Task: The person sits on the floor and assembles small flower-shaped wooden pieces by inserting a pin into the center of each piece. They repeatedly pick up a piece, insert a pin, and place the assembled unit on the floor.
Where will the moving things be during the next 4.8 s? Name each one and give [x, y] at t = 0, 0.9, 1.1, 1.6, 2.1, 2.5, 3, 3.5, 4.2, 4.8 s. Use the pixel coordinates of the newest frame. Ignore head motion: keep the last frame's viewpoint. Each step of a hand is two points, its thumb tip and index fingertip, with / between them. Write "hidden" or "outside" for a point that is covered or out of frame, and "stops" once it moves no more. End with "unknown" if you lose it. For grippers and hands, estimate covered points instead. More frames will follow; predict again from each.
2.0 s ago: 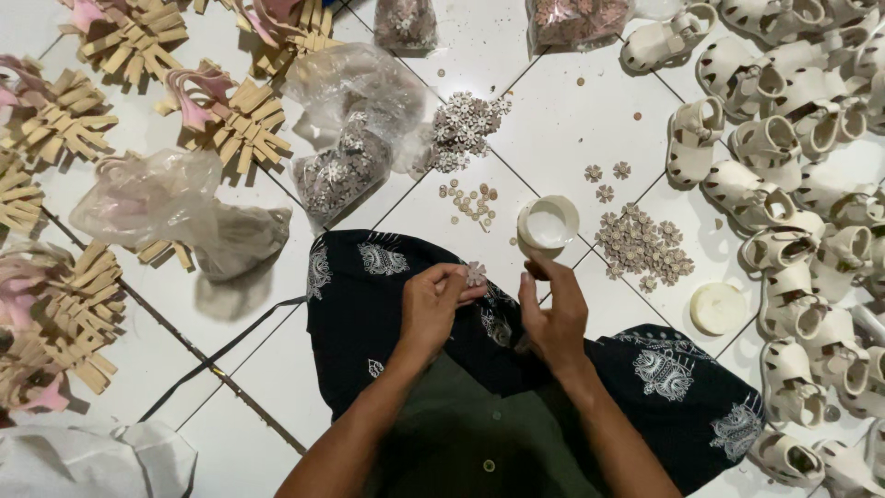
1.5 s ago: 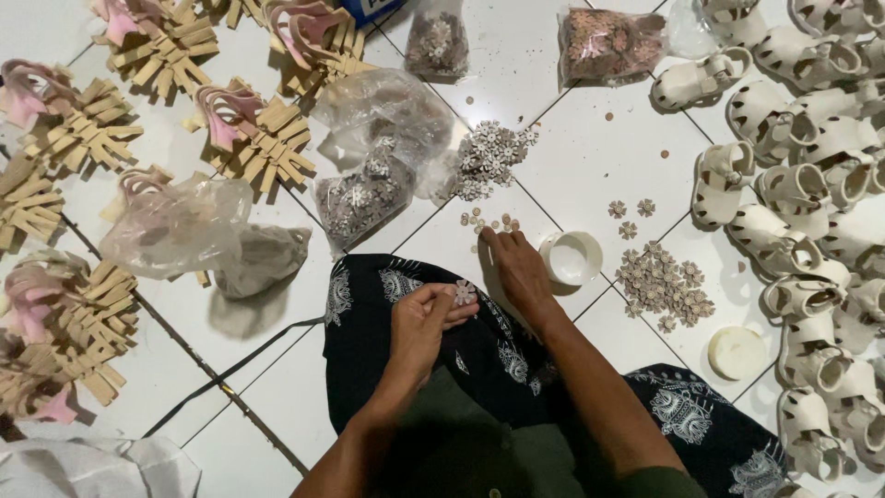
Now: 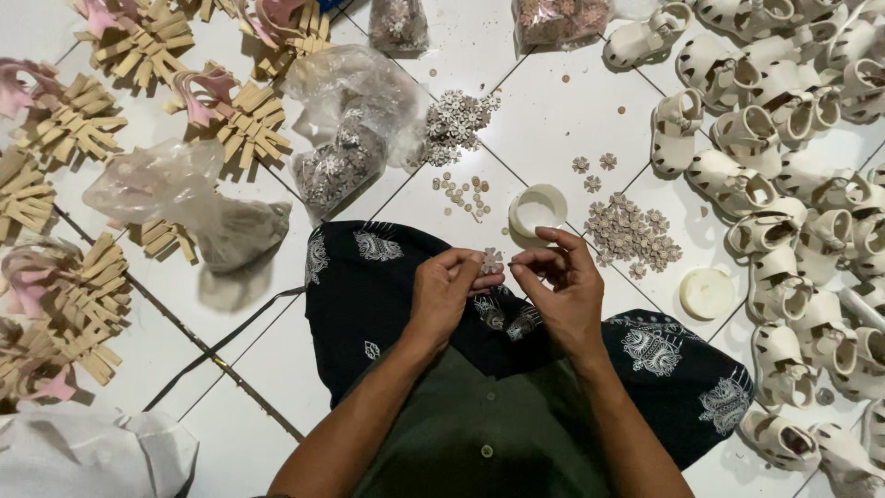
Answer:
small flower-shaped piece: [491, 260] [499, 269] [501, 270] [497, 270] [493, 275] [499, 272] [506, 279] [501, 278] [612, 208] [561, 183]
small round-headed pin: [510, 264] [500, 266] [501, 269] [498, 270] [493, 275] [495, 276] [498, 277] [501, 278] [536, 223] [561, 183]
left hand: [477, 257]/[488, 260] [484, 262]/[498, 267] [486, 266]/[497, 268] [491, 269]/[497, 270] [466, 253]/[497, 270] [500, 274]/[504, 277] [501, 272]/[511, 280] [486, 263]/[505, 279] [488, 277]/[489, 264] [455, 254]/[458, 275]
right hand: [516, 270]/[535, 233] [516, 263]/[528, 234] [514, 265]/[529, 235] [515, 265]/[527, 237] [508, 267]/[520, 236] [515, 270]/[531, 236] [517, 271]/[530, 240] [520, 270]/[531, 239] [595, 211]/[616, 194] [593, 236]/[610, 220]

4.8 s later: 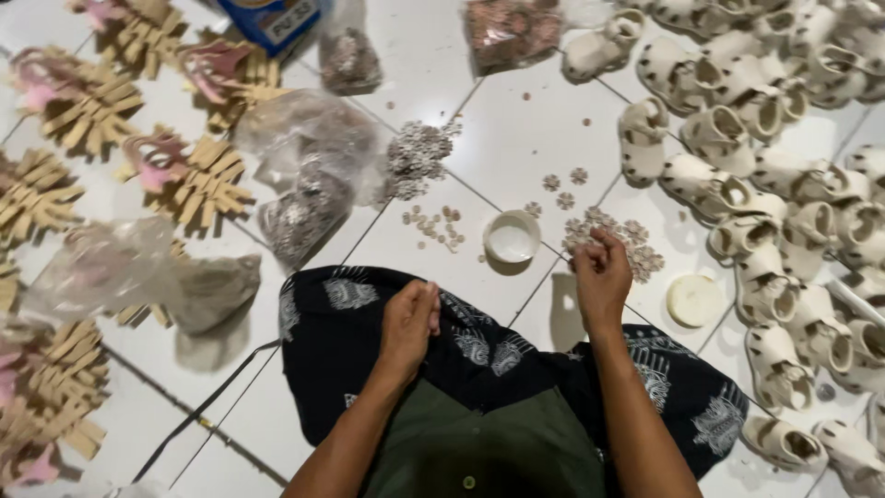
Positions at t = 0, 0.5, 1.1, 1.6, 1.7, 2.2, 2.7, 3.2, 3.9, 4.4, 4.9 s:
small flower-shaped piece: hidden hidden hidden hidden hidden [447, 184] [450, 184] [459, 183] [449, 293] [442, 287] [452, 285]
left hand: [434, 285]/[439, 305] [418, 296]/[427, 309] [433, 294]/[443, 301] [422, 283]/[434, 294] [419, 282]/[433, 288] [416, 276]/[428, 280] [410, 279]/[422, 302] [425, 260]/[436, 265] [443, 294]/[445, 290] [435, 287]/[442, 285] [442, 284]/[453, 281]
right hand: [573, 250]/[589, 231] [547, 217]/[557, 188] [490, 248]/[502, 213] [442, 181]/[436, 144] [441, 181]/[435, 148] [461, 178]/[474, 153] [462, 184]/[469, 152] [471, 179]/[477, 152] [494, 272]/[498, 246] [494, 262]/[513, 239] [511, 271]/[520, 266]

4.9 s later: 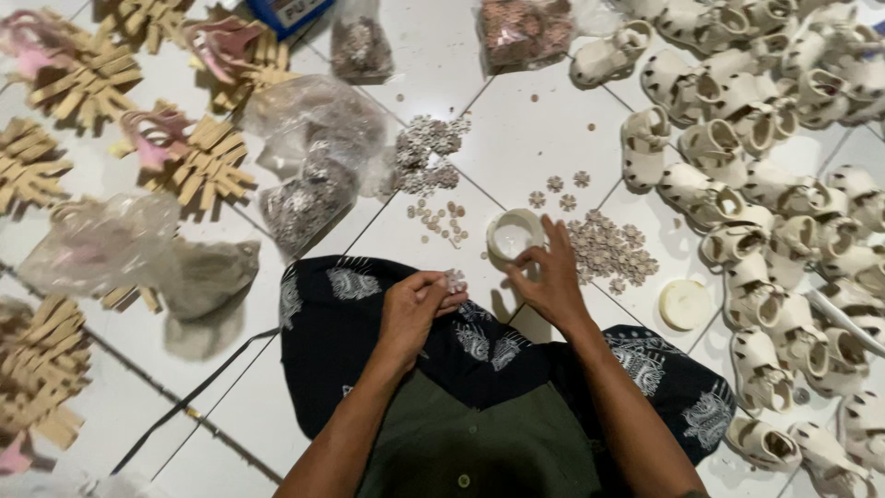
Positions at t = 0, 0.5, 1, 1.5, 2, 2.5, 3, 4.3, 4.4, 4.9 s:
small flower-shaped piece: [454, 281] [467, 281] [466, 281] [467, 281] [467, 288] [461, 287] [452, 288] [459, 286] [464, 286] [483, 288]
left hand: [444, 279]/[454, 278] [459, 279]/[471, 279] [458, 278]/[472, 276] [459, 280]/[474, 278] [452, 281]/[468, 283] [451, 280]/[462, 282] [441, 280]/[455, 282] [444, 278]/[461, 280] [449, 279]/[467, 280] [470, 280]/[484, 279]
right hand: [509, 270]/[518, 266] [476, 305]/[469, 280] [477, 308]/[468, 282] [476, 310]/[466, 282] [495, 307]/[494, 283] [479, 314]/[466, 287] [490, 307]/[490, 285] [508, 295]/[518, 268] [512, 299]/[523, 269] [505, 293]/[523, 260]

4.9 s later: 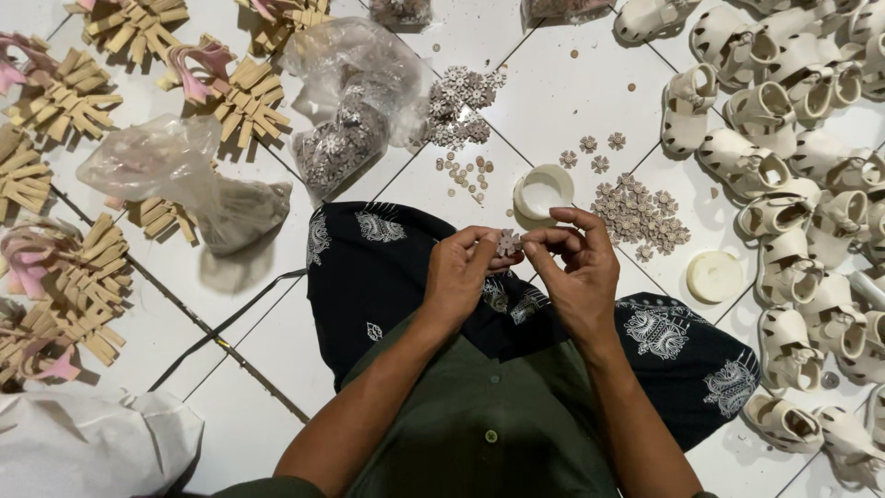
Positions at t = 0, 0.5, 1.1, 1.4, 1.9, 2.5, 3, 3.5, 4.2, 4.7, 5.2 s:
small flower-shaped piece: [507, 243] [507, 244] [515, 250] [516, 252] [509, 250] [513, 257] [523, 257] [511, 262] [522, 269] [628, 185] [585, 175]
small round-headed pin: [521, 242] [509, 243] [508, 247] [508, 248] [508, 251] [512, 258] [510, 261] [509, 264] hidden hidden [585, 175]
left hand: [495, 233]/[510, 235] [497, 238]/[512, 241] [504, 246]/[516, 248] [507, 249]/[515, 248] [481, 231]/[511, 243] [502, 248]/[516, 256] [517, 260]/[522, 263] [480, 235]/[512, 261] [515, 270]/[518, 273] [487, 257]/[488, 249] [457, 236]/[460, 256]
right hand: [531, 245]/[552, 213] [523, 246]/[542, 214] [529, 246]/[545, 216] [527, 248]/[543, 216] [521, 250]/[538, 219] [526, 252]/[543, 219] [535, 254]/[545, 226] [525, 259]/[540, 227] [525, 266]/[537, 239] [608, 189]/[626, 178] [564, 235]/[578, 212]

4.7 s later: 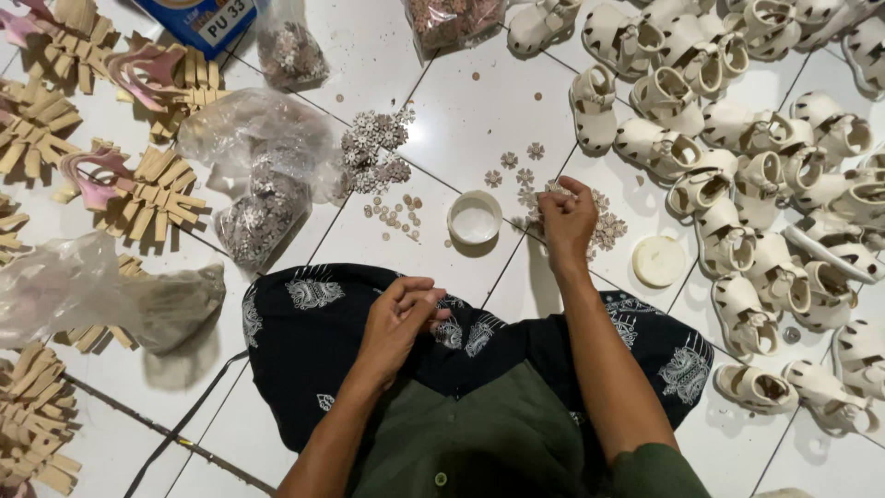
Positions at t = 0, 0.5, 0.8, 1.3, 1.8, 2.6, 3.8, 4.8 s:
small flower-shaped piece: [556, 191] [510, 190] stops
small flower-shaped piece: hidden hidden hidden [414, 171] [428, 192] [410, 270] [427, 263] [432, 268]
small flower-shaped piece: hidden hidden hidden hidden [415, 201] [421, 168] stops
left hand: [431, 293]/[434, 282] [402, 275]/[410, 294] [393, 284]/[400, 292] [394, 266]/[409, 273] [409, 231]/[402, 218] [402, 266]/[408, 260] [419, 263]/[431, 260] [417, 266]/[432, 262]
right hand: [541, 196]/[557, 181] [510, 249]/[519, 223] [428, 252]/[434, 220] [412, 179]/[420, 146] [437, 194]/[447, 164] [474, 248]/[486, 218] [443, 288]/[427, 263] [450, 291]/[439, 266]

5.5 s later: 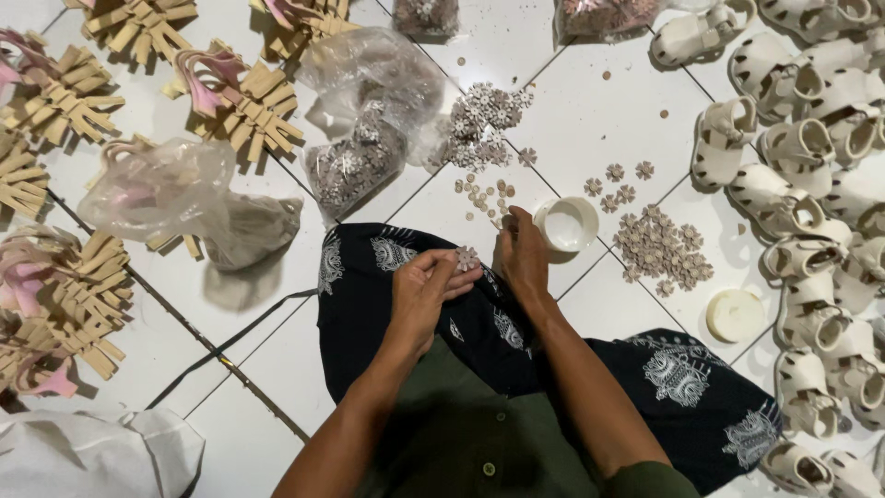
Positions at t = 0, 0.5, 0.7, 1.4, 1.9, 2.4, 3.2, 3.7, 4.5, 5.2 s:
small flower-shaped piece: [466, 257] [462, 258] [462, 259] [500, 259] [507, 267] [515, 274] [517, 282] [522, 283] [668, 192] [628, 147]
small round-headed pin: hidden hidden [497, 217] [520, 270] [509, 265] [514, 272] [515, 280] hidden hidden [628, 147]
left hand: [452, 254]/[465, 258] [448, 256]/[462, 258] [447, 253]/[462, 255] [487, 256]/[500, 257] [499, 263]/[512, 263] [499, 267]/[513, 274] [486, 257]/[511, 277] [514, 282]/[523, 286] [497, 283]/[501, 273] [470, 253]/[470, 276]
right hand: [503, 228]/[511, 203] [499, 222]/[503, 200] [497, 228]/[502, 205] [529, 278]/[556, 239] [523, 271]/[549, 241] [534, 268]/[549, 238] [539, 278]/[551, 250] [540, 281]/[551, 252] [645, 183]/[668, 167] [630, 248]/[646, 233]

